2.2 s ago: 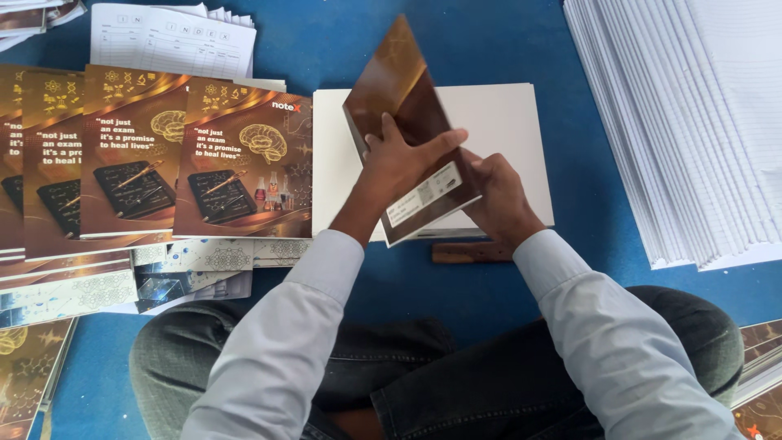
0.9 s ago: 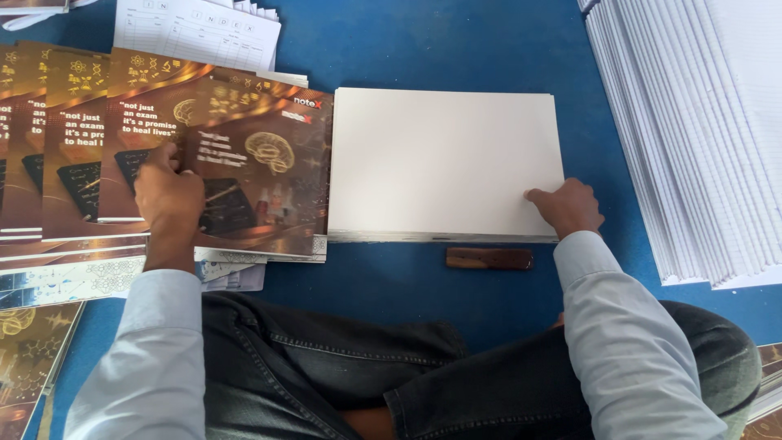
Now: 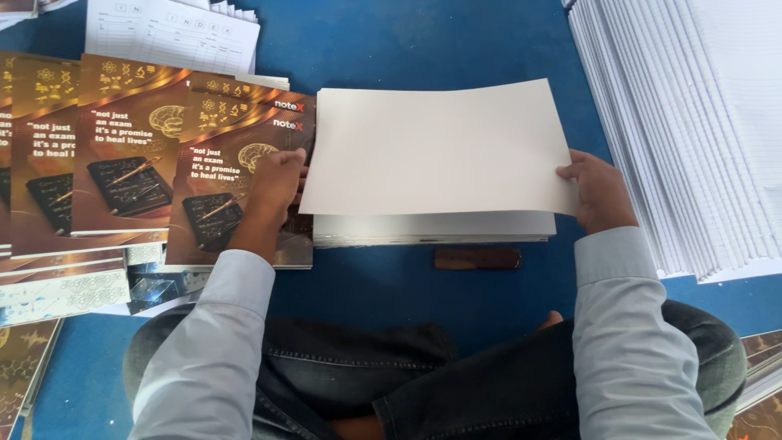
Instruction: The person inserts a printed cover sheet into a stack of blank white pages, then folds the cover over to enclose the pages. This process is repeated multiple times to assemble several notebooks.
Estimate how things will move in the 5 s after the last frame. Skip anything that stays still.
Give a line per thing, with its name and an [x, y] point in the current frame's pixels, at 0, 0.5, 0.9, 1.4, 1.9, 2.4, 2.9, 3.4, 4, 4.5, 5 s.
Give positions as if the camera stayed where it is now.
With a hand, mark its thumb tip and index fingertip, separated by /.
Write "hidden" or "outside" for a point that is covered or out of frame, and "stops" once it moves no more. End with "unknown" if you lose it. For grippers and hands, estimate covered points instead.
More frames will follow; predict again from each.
brown printed notebook cover: [436, 152] [454, 157] [455, 154] [433, 144] [424, 151] [423, 155] [422, 157] [424, 155] [425, 156] [411, 160] [411, 159]
wooden creasing block: [477, 259] [477, 259] [477, 259] [477, 259] [477, 259] [477, 259] [477, 259] [477, 259] [477, 259] [474, 260] [457, 222]
left hand: [303, 151]/[309, 159] [351, 176]/[348, 169] [359, 181]/[357, 174] [363, 186]/[359, 167] [363, 178]/[366, 170] [365, 178]/[367, 171] [366, 181]/[366, 171] [380, 178]/[379, 174] [411, 209]/[394, 174] [393, 211]/[394, 173] [396, 192]/[407, 171]
right hand: [564, 164]/[561, 151] [567, 131]/[559, 128] [487, 140]/[474, 126] [441, 170]/[453, 123] [420, 183]/[435, 127] [418, 186]/[434, 131] [416, 185]/[433, 136] [416, 182]/[437, 139] [466, 203]/[479, 206] [486, 251]/[483, 249] [468, 226]/[445, 203]

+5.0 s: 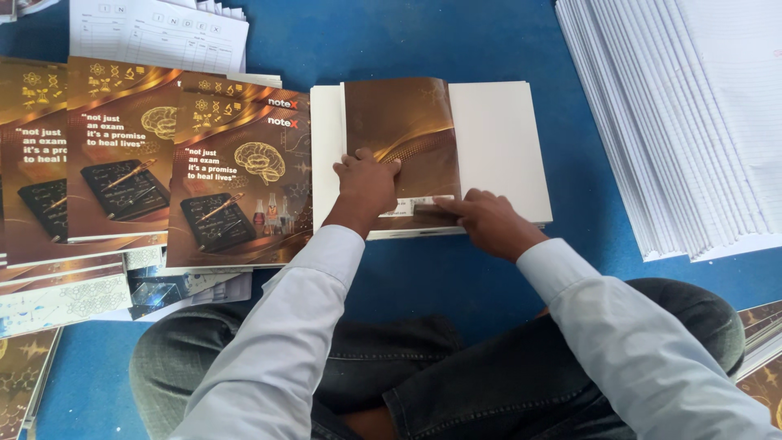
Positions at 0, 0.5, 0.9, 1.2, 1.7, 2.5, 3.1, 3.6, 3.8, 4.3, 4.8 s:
brown printed notebook cover: [401, 153] [405, 155] [407, 158] [405, 158] [404, 159] [402, 157] [402, 157] [390, 151] [381, 151] [286, 113] [233, 140]
wooden creasing block: [450, 215] [453, 157] [450, 102] [446, 81] [447, 139] [457, 238] [473, 269] stops
left hand: [387, 187]/[397, 165] [389, 187]/[400, 162] [387, 192]/[399, 161] [386, 192]/[399, 160] [394, 198]/[398, 161] [392, 199]/[396, 164] [387, 193]/[394, 160] [466, 206]/[431, 139] [439, 183]/[413, 128] [283, 154]/[246, 96] [209, 177]/[146, 140]
right hand: [461, 219]/[436, 197] [474, 168]/[455, 142] [467, 118]/[454, 89] [460, 94]/[452, 65] [462, 144]/[448, 128] [471, 244]/[458, 232] [459, 194]/[468, 179] [461, 177]/[441, 174] [462, 177]/[440, 172] [450, 188]/[447, 182] [444, 198]/[444, 183]

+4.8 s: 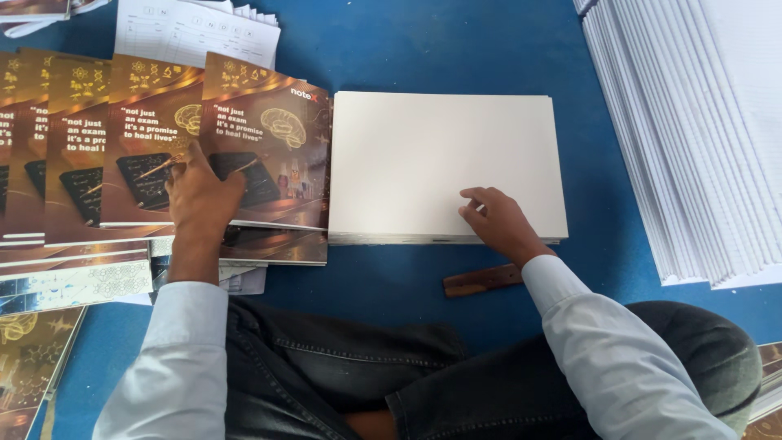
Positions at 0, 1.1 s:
brown printed notebook cover: [263, 242] [218, 227]
brown printed notebook cover: [265, 144] [219, 126]
left hand: [241, 178]/[188, 141] [175, 160]/[152, 153]

